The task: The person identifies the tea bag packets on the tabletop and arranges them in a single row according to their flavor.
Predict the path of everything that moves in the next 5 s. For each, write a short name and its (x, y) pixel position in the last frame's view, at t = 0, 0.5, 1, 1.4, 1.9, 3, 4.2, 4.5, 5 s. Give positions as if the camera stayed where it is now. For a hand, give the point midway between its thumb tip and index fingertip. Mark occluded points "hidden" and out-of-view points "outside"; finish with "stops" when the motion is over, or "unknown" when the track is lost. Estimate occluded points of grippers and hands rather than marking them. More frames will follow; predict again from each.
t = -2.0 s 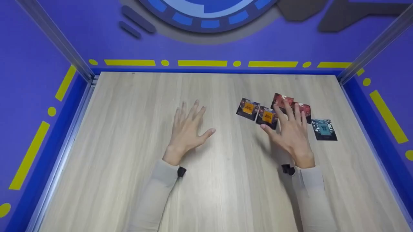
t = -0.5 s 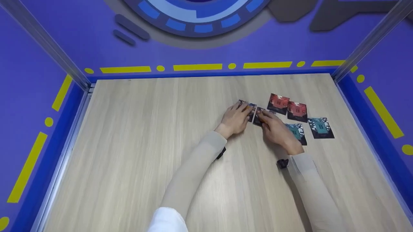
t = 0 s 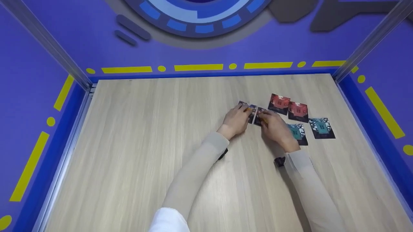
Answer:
orange-label tea bag packet: (247, 111) (243, 114) (233, 116) (226, 118) (219, 118) (194, 124) (155, 136) stops
orange-label tea bag packet: (264, 118) (264, 118) (265, 118) (264, 118) (264, 118) (264, 118) (264, 118) (264, 118) (253, 120)
left hand: (252, 116) (249, 119) (240, 121) (232, 122) (226, 122) (201, 128) (164, 139) stops
right hand: (262, 120) (262, 122) (261, 122) (261, 122) (262, 122) (261, 122) (261, 122) (261, 122) (250, 125)

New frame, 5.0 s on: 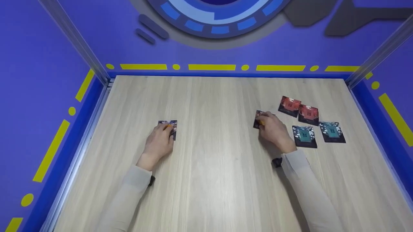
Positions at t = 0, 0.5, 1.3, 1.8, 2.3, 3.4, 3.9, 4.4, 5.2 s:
orange-label tea bag packet: (263, 121) (249, 122) (225, 126) (213, 127) (200, 129) (186, 130) stops
right hand: (260, 125) (245, 128) (222, 130) (209, 132) (196, 134) (182, 136) (182, 136) (190, 135) (218, 129)

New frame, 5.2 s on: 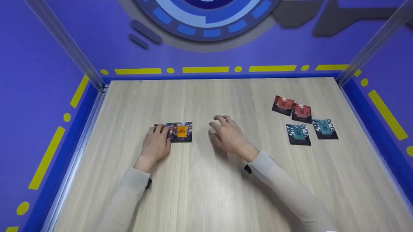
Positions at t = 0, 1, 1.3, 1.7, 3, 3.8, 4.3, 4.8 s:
teal tea bag packet: (298, 134) (298, 134) (298, 134) (298, 134) (289, 133) (273, 132) (261, 131) (247, 129)
right hand: (214, 131) (258, 129) (273, 131) (290, 132) (287, 134) (271, 132) (258, 132) (244, 130)

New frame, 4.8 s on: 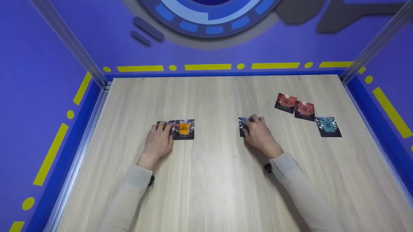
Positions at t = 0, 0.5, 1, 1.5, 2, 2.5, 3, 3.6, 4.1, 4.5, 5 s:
teal tea bag packet: (249, 127) (236, 126) (225, 127) (212, 129) (205, 129) stops
right hand: (246, 128) (234, 127) (222, 129) (210, 130) (203, 131) (202, 130) (217, 128) (244, 124) (268, 121) (286, 121) (306, 122)

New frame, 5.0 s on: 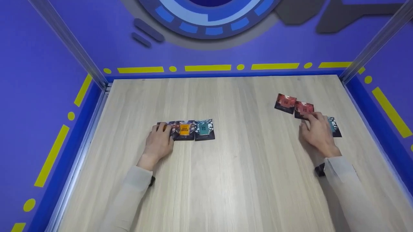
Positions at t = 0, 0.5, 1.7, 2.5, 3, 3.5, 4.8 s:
teal tea bag packet: (329, 126) (329, 126) (329, 128) (327, 133) (318, 133) (304, 132) (267, 127)
right hand: (306, 122) (319, 126) (327, 130) (324, 135) (316, 136) (302, 135) (265, 129)

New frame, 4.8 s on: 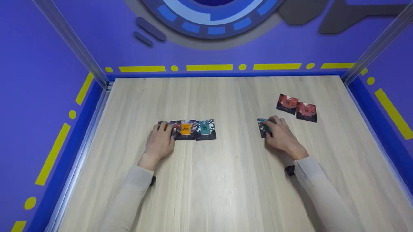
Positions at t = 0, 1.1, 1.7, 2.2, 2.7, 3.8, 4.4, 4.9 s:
teal tea bag packet: (268, 128) (244, 127) (234, 129) (228, 129) stops
right hand: (267, 130) (242, 130) (232, 131) (225, 132) (223, 132) (232, 125) (256, 110) (268, 105)

